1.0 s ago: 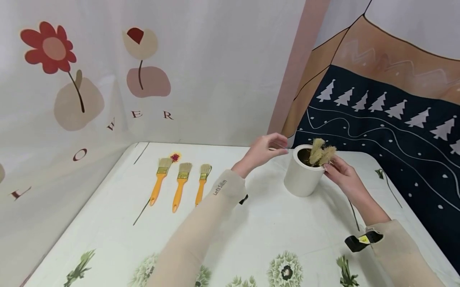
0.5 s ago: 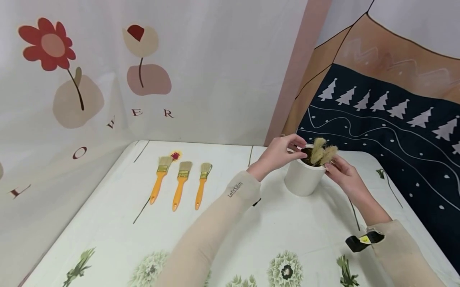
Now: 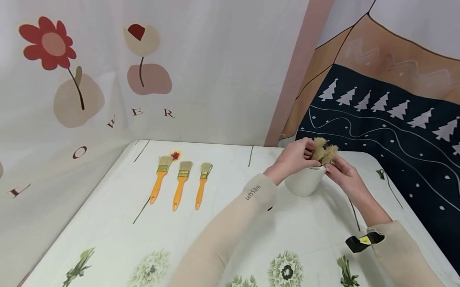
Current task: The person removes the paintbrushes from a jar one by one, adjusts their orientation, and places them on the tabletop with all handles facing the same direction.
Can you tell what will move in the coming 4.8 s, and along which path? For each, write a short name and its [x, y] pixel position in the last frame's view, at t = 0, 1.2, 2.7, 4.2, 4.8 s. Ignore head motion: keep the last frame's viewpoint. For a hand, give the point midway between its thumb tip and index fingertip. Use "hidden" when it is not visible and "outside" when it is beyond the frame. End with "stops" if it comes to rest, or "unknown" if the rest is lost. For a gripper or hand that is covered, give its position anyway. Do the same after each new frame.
narrow orange-handled paintbrush: [318, 154] [319, 151] [299, 132] [243, 146] [233, 157]
left hand: [314, 156] [308, 150] [285, 107] [231, 122] [222, 134]

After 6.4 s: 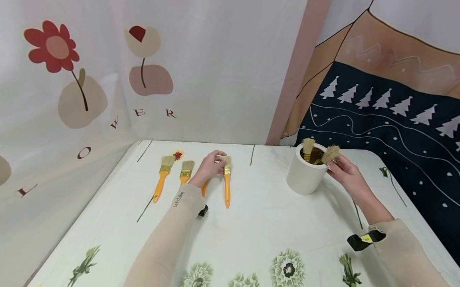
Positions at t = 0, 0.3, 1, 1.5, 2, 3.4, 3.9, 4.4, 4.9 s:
left hand: [220, 159] [222, 161] [220, 162] [220, 157] [224, 153] [267, 140] [288, 142] [311, 147] [325, 154]

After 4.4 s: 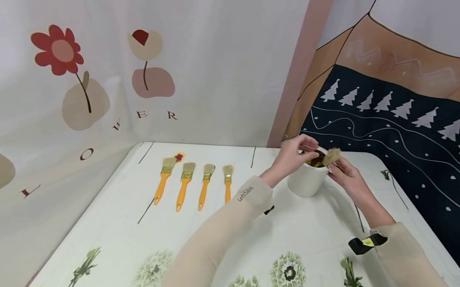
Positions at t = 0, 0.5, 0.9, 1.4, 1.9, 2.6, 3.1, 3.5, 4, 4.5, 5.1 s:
wide orange-handled paintbrush: [328, 159] [330, 157] [329, 156] [323, 149] [311, 136] [283, 130] [260, 141] [252, 155] [248, 167] [250, 180] [250, 184]
left hand: [312, 149] [326, 156] [323, 155] [320, 137] [303, 120] [267, 111] [246, 122] [238, 134] [236, 147] [240, 159] [242, 161]

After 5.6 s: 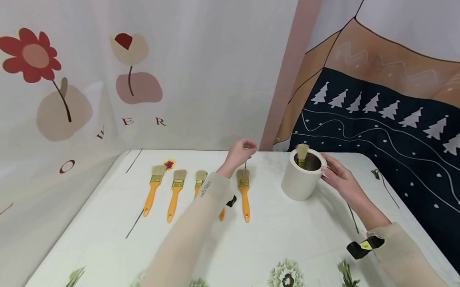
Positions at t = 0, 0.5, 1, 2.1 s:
left hand: [250, 148] [280, 142] [296, 146] unknown

